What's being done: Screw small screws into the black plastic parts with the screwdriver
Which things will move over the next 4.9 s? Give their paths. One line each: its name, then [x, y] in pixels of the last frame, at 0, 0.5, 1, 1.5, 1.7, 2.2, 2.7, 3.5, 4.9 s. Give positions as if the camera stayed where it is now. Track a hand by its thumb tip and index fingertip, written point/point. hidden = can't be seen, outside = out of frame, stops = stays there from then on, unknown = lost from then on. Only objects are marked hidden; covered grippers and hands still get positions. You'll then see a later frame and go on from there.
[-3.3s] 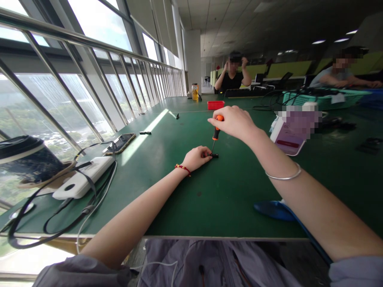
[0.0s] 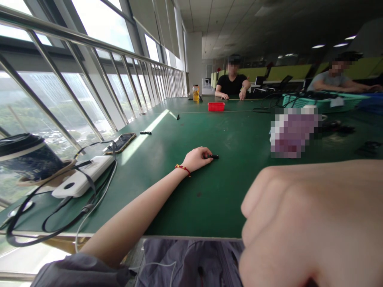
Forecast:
orange and black screwdriver: hidden hidden [223, 132] [226, 132] [220, 137] [215, 148] stops

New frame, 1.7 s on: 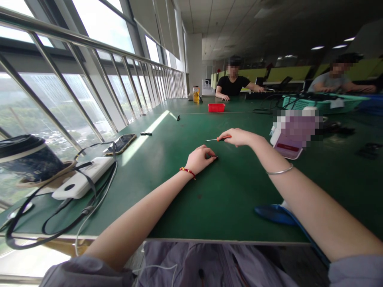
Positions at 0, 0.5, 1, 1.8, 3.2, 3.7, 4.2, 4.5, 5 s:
orange and black screwdriver: [221, 139] [215, 149] [215, 151] stops
left hand: [215, 158]/[214, 158] [212, 155]/[212, 155] [213, 157]/[212, 156] [211, 156]/[212, 157] stops
right hand: [226, 141]/[218, 143] [214, 157]/[213, 153] stops

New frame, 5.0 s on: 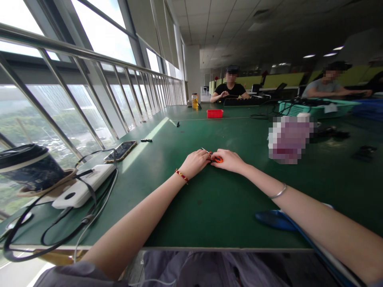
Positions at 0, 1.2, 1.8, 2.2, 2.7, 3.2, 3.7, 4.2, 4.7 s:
orange and black screwdriver: [213, 157] [214, 153] [216, 151] [224, 150] stops
small black plastic part: [209, 162] [209, 162] [211, 163] [212, 164] [208, 160] [181, 156] [159, 153] stops
left hand: [209, 161]/[209, 161] [208, 159]/[207, 159] [209, 163]/[209, 161] [211, 168]/[211, 168] [206, 163]/[207, 163] [151, 154]/[149, 154] [159, 155]/[158, 155] [159, 152]/[157, 153] [159, 153]/[156, 152]
right hand: [213, 164]/[213, 162] [212, 161]/[212, 158] [216, 155]/[215, 155] [223, 153]/[222, 153] [222, 157]/[221, 155] stops

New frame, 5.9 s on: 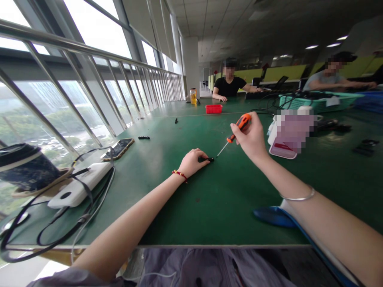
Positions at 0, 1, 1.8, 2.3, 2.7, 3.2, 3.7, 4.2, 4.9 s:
orange and black screwdriver: [235, 134] [228, 139] [228, 141] stops
right hand: [230, 125]/[236, 121] [223, 133]/[229, 129] [233, 128]/[228, 128] [229, 131]/[227, 128] [228, 129]/[229, 132] [227, 130]/[227, 132] [228, 133]/[228, 129] [226, 135]/[226, 130] [224, 132]/[229, 134]

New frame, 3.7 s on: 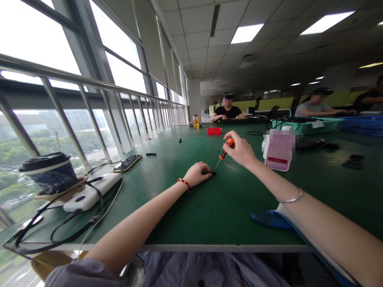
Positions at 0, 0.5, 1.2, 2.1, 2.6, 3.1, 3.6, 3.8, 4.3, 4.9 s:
right hand: [225, 145]/[225, 142] [223, 146]/[223, 143] [221, 144]/[225, 146] [218, 149]/[219, 147] [221, 150]/[221, 144] [221, 149]/[222, 143] stops

